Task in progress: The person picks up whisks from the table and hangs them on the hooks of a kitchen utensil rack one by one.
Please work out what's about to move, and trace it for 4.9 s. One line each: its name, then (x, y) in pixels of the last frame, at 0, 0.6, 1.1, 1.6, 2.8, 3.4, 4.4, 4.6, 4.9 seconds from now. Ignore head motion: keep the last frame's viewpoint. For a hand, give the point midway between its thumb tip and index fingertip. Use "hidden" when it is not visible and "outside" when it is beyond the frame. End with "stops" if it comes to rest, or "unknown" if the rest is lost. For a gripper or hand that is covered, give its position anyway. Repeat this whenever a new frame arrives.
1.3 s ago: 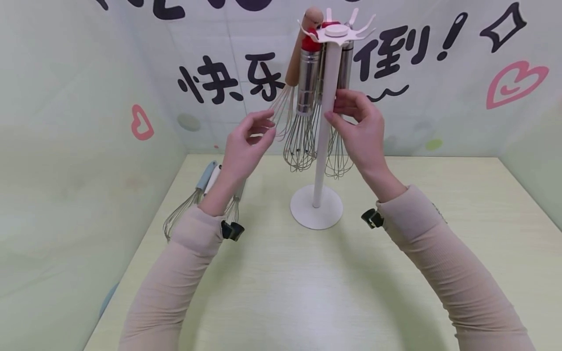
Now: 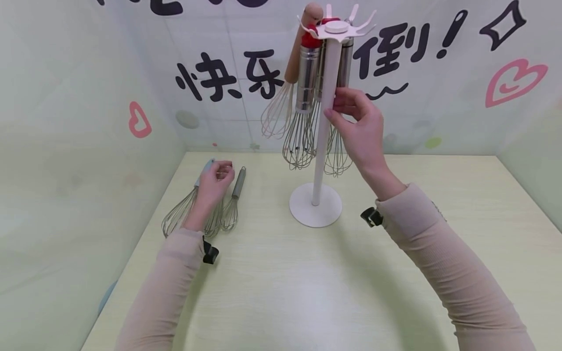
slim all-steel whisk: (235, 199) (235, 199) (235, 199) (236, 199) (241, 200) (241, 190) (238, 166) (237, 161) (239, 154)
left hand: (225, 166) (227, 181) (232, 182) (231, 183) (237, 188) (236, 179) (231, 151) (232, 144) (234, 136)
right hand: (322, 101) (322, 101) (322, 101) (322, 101) (322, 101) (322, 101) (325, 98) (336, 81) (352, 53)

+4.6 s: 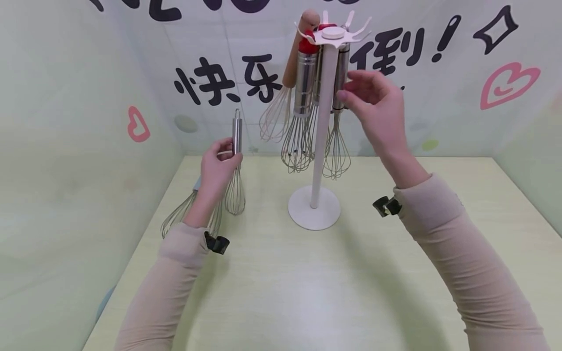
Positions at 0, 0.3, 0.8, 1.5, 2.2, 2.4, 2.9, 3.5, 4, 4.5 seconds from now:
white utensil rack: (322, 124) (322, 124) (322, 124) (323, 123) (319, 124) (317, 124) (309, 124) (309, 124) (306, 124) (298, 123)
slim all-steel whisk: (236, 164) (238, 157) (243, 149) (251, 142) (254, 132) (254, 132) (254, 128) (255, 122) (252, 117) (247, 109)
left hand: (231, 147) (232, 140) (237, 134) (244, 129) (249, 122) (249, 120) (248, 117) (248, 112) (246, 107) (240, 98)
right hand: (333, 85) (348, 58) (351, 37) (346, 31) (337, 36) (332, 36) (320, 37) (322, 32) (316, 34) (301, 36)

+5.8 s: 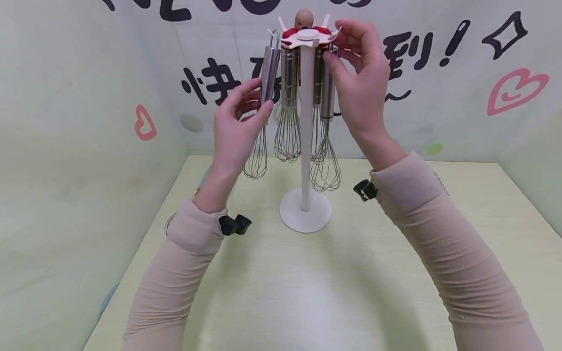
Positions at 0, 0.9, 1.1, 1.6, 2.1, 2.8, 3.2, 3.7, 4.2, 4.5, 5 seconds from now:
slim all-steel whisk: (264, 107) (269, 108) (271, 108) (275, 107) (279, 110) stops
left hand: (260, 92) (265, 98) (266, 99) (268, 106) (271, 115) (248, 117) (229, 129) (222, 152) (219, 164) (217, 170) (218, 175)
right hand: (322, 40) (320, 47) (320, 50) (323, 50) (323, 54) (320, 61) (319, 63) (318, 64) (315, 64) stops

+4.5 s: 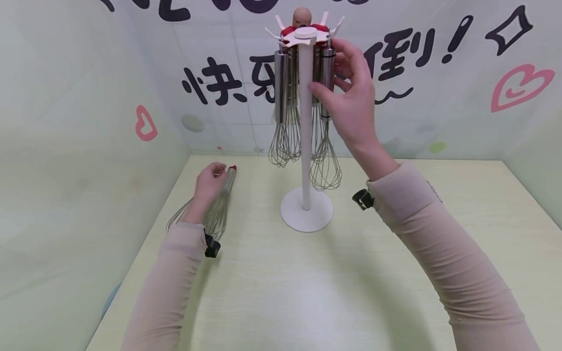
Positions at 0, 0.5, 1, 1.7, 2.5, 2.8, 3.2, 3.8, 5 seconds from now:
red-capped steel whisk: (222, 200) (222, 200) (222, 200) (223, 199) (223, 199) (223, 197) (226, 192) (231, 181) (236, 147)
left hand: (218, 169) (219, 174) (220, 179) (218, 184) (219, 187) (219, 185) (220, 179) (223, 166) (230, 134)

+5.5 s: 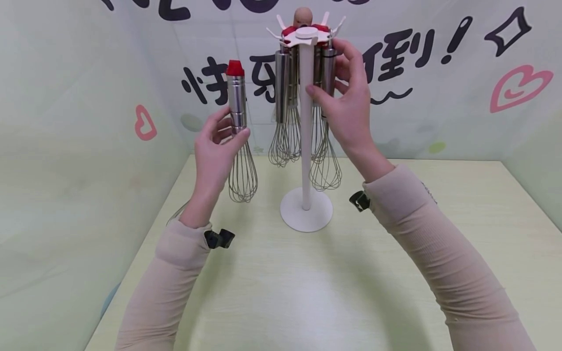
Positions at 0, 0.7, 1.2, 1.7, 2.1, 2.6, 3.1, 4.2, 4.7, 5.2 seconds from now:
red-capped steel whisk: (240, 133) (249, 122) (258, 117) (265, 119) (270, 122) (275, 121) (282, 120) stops
left hand: (233, 118) (244, 109) (253, 106) (259, 108) (265, 109) (271, 110) (278, 114) (277, 120) (257, 117) (237, 119)
right hand: (311, 65) (311, 65) (312, 64) (311, 64) (312, 64) (312, 64) (312, 64) (322, 41) (316, 38) (313, 39)

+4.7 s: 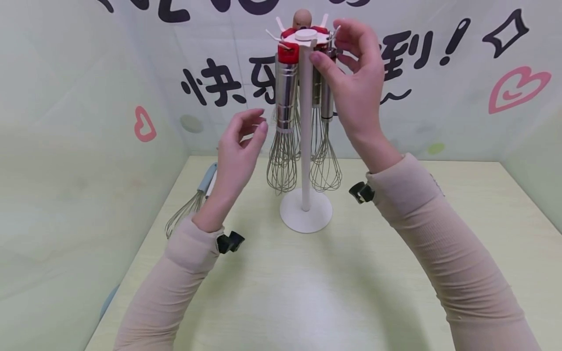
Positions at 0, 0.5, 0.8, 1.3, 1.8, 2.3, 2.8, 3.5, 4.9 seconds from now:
white-handled whisk: (208, 196) (208, 196) (208, 196) (208, 196) (208, 196) (210, 199) (210, 197) (213, 197) (220, 193)
left hand: (257, 118) (236, 120) (224, 123) (206, 146) (204, 171) (202, 183) (203, 186) (208, 188) (215, 180)

